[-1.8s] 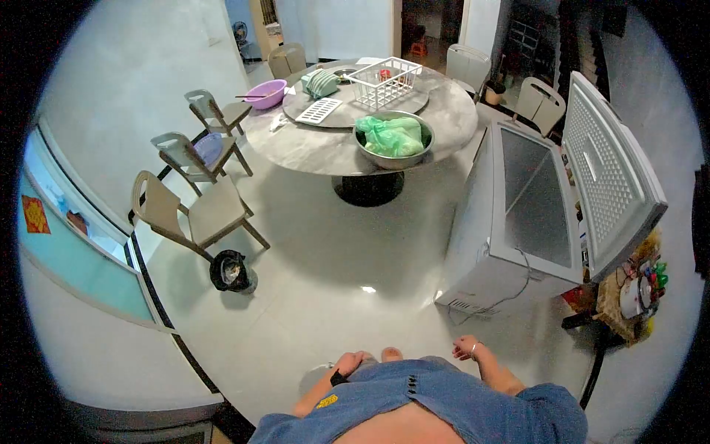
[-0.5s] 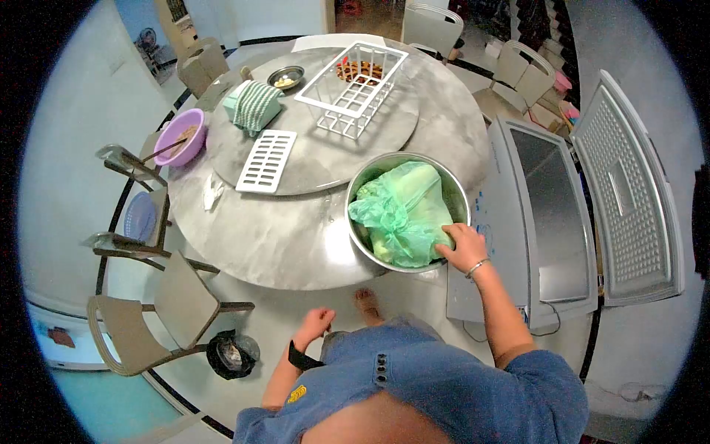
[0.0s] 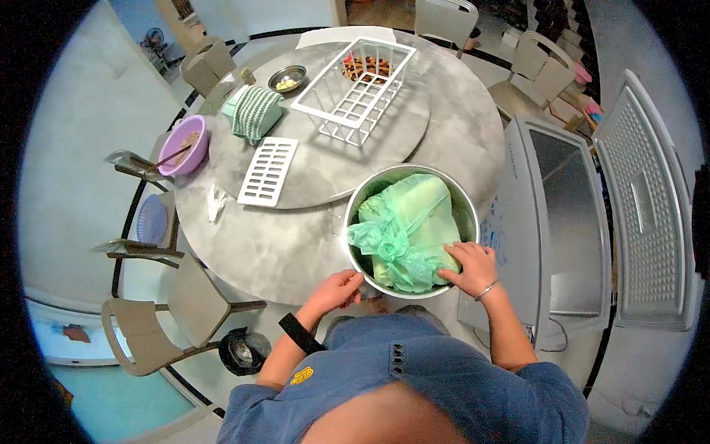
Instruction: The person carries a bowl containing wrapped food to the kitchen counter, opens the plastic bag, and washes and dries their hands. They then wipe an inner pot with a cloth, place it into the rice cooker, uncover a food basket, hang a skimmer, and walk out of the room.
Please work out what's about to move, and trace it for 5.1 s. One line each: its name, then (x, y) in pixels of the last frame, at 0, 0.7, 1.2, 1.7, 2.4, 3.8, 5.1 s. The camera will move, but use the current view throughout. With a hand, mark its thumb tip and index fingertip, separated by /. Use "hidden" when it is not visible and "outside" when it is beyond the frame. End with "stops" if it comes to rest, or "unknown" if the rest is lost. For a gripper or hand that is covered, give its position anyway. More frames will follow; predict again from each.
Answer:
steel bowl with dark interior: (412, 232) (412, 230) (414, 233) (422, 240) (420, 241) (204, 407) (165, 383)
green plastic bag of vegetables: (407, 231) (409, 229) (410, 231) (418, 237) (419, 239) (200, 414) (161, 385)
white wire basket: (355, 89) (355, 89) (355, 89) (355, 89) (345, 81) (140, 95) hidden
left hand: (362, 276)/(362, 287) (370, 271)/(360, 293) (373, 289)/(361, 302) (326, 142)/(333, 149) (338, 121)/(341, 128) (177, 434)/(182, 437) (168, 409)/(175, 417)
right hand: (443, 272)/(449, 247) (469, 249)/(473, 248) (470, 252)/(467, 262) (471, 252)/(467, 259) (470, 251)/(467, 260) (226, 369)/(251, 365) (149, 346)/(161, 343)

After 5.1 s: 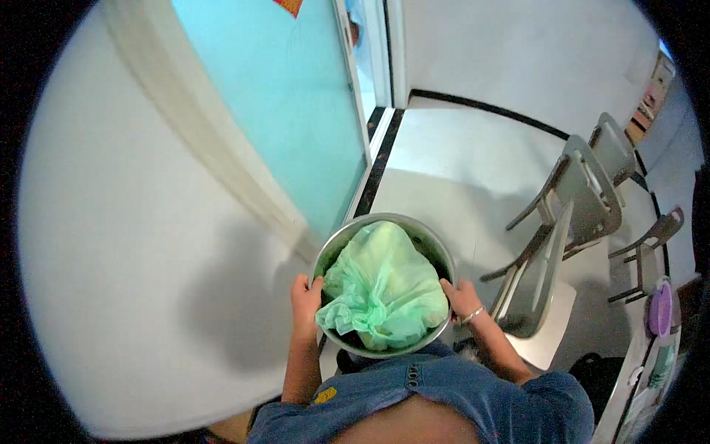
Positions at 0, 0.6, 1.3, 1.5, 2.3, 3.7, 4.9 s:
steel bowl with dark interior: (383, 286) (471, 172) (454, 68) (458, 51) (451, 54) (468, 76) (324, 23)
green plastic bag of vegetables: (382, 286) (468, 172) (453, 69) (457, 52) (450, 55) (468, 76) (323, 23)
left hand: (326, 282)/(318, 294) (423, 136)/(415, 141) (418, 49)/(413, 53) (419, 37)/(415, 41) (417, 47)/(414, 53) (442, 70)/(438, 75) (272, 13)/(270, 19)
right hand: (455, 285)/(456, 295) (516, 191)/(512, 204) (491, 73)/(491, 81) (492, 57)/(492, 64) (475, 50)/(478, 59) (496, 69)/(497, 79) (372, 12)/(374, 23)

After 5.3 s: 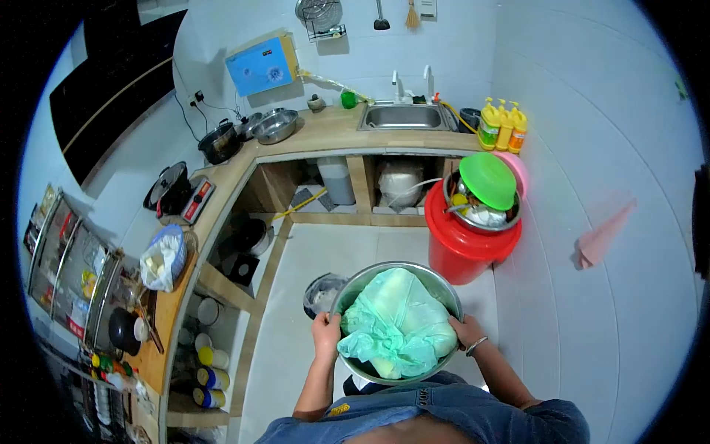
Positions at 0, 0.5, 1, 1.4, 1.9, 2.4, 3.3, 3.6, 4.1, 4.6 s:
steel bowl with dark interior: (396, 323) (344, 238) (322, 172) (319, 149) (322, 156) (323, 155) (322, 136) stops
green plastic bag of vegetables: (396, 322) (339, 224) (319, 156) (319, 134) (322, 141) (322, 138) (317, 117) (315, 117) (316, 122) (311, 112)
small clear printed food packet: hidden (370, 127) (370, 127) (370, 127) (370, 127) (383, 143) (377, 112) (368, 105) (349, 96) (341, 91)
left hand: (337, 315)/(334, 324) (292, 218)/(289, 224) (282, 160)/(280, 163) (288, 139)/(288, 142) (293, 141)/(292, 143) (294, 140)/(292, 142) (303, 124)/(303, 122) (303, 122)/(303, 122) (311, 122)/(311, 124) (292, 93)/(293, 93)
right hand: (449, 319)/(452, 327) (381, 219)/(387, 227) (344, 145)/(350, 153) (340, 122)/(345, 128) (371, 126)/(378, 132) (382, 148)/(390, 153) (387, 118)/(387, 121) (380, 111)/(380, 115) (365, 103)/(365, 106) (359, 100)/(360, 104)

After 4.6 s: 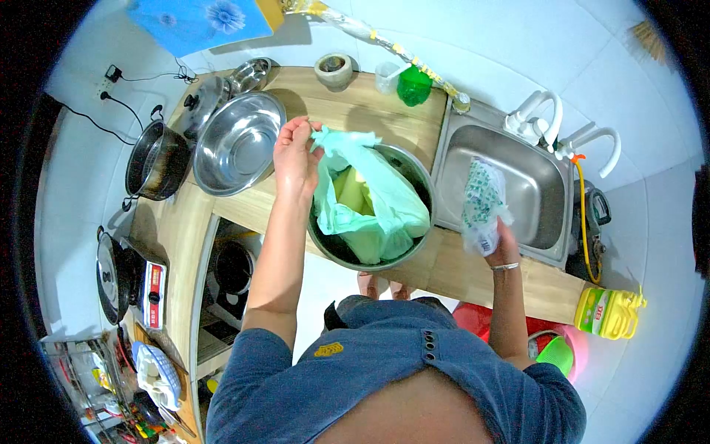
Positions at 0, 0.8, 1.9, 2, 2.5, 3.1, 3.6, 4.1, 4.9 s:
green plastic bag of vegetables: (371, 202) (365, 208) (363, 202) (364, 203) (372, 204) (371, 209) (374, 207) (360, 210) (363, 219)
small clear printed food packet: (483, 205) (337, 194) (323, 206) (324, 207) (327, 219) stops
left hand: (307, 125)/(308, 120) (321, 185)/(322, 156) (321, 159)/(315, 153) (319, 160)/(315, 154) (321, 162)/(319, 156) (344, 216)/(341, 187) (355, 198)/(351, 183) (299, 161)/(299, 161) (270, 131)/(287, 146)
right hand: (501, 219)/(488, 205) (356, 177)/(353, 180) (359, 214)/(372, 186) (358, 218)/(372, 190) (373, 196)/(383, 192) (387, 218)/(394, 193) (381, 213)/(393, 191) (396, 274)/(397, 246) (435, 184)/(434, 188)

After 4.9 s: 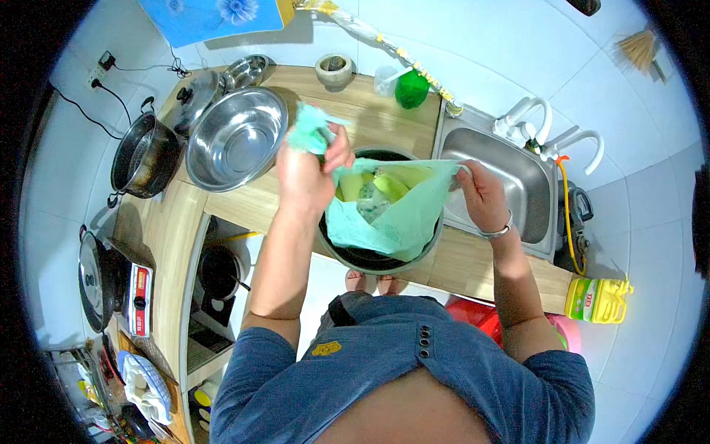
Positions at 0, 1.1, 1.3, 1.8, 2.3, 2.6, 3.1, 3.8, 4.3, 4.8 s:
green plastic bag of vegetables: (385, 208) (396, 202) (402, 202) (402, 205) (391, 211) (392, 211) (390, 209) (388, 208) (391, 209) (384, 209)
left hand: (314, 109)/(331, 126) (397, 151)/(404, 156) (395, 135)/(411, 153) (409, 138)/(419, 142) (427, 204)/(450, 184) (410, 194)/(413, 185) (420, 190)/(428, 184) (357, 185)/(364, 181) (358, 200)/(365, 194) (386, 207)/(392, 201)
right hand: (455, 174)/(452, 178) (416, 196)/(412, 186) (431, 177)/(416, 175) (423, 194)/(412, 176) (415, 210)/(409, 189) (427, 181)/(408, 195) (418, 213)/(415, 207) (427, 222)/(430, 218) (428, 215)/(419, 212) (394, 208)/(385, 197)

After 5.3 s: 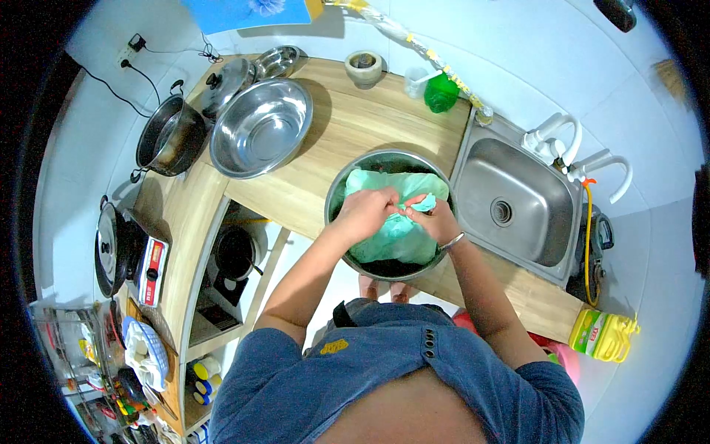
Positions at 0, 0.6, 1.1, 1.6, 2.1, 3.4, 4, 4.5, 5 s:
steel bowl with dark interior: (389, 215) (389, 215) (389, 215) (389, 215) (389, 215) (378, 195) (371, 176) stops
green plastic bag of vegetables: (394, 216) (392, 217) (392, 216) (396, 215) (394, 214) (386, 195) (378, 179) stops
left hand: (397, 212)/(395, 203) (398, 203)/(408, 197) (400, 203)/(408, 199) (386, 209)/(389, 179) (382, 208)/(377, 183) (359, 181)/(344, 165) (350, 164)/(336, 154) (374, 212)/(356, 190) (369, 210)/(346, 194)
right hand: (406, 212)/(408, 207) (409, 214)/(402, 204) (414, 213)/(411, 205) (410, 237)/(423, 198) (410, 234)/(424, 192) (424, 224)/(425, 229) (422, 218)/(417, 221) (494, 259)/(487, 262) (504, 246)/(498, 249)

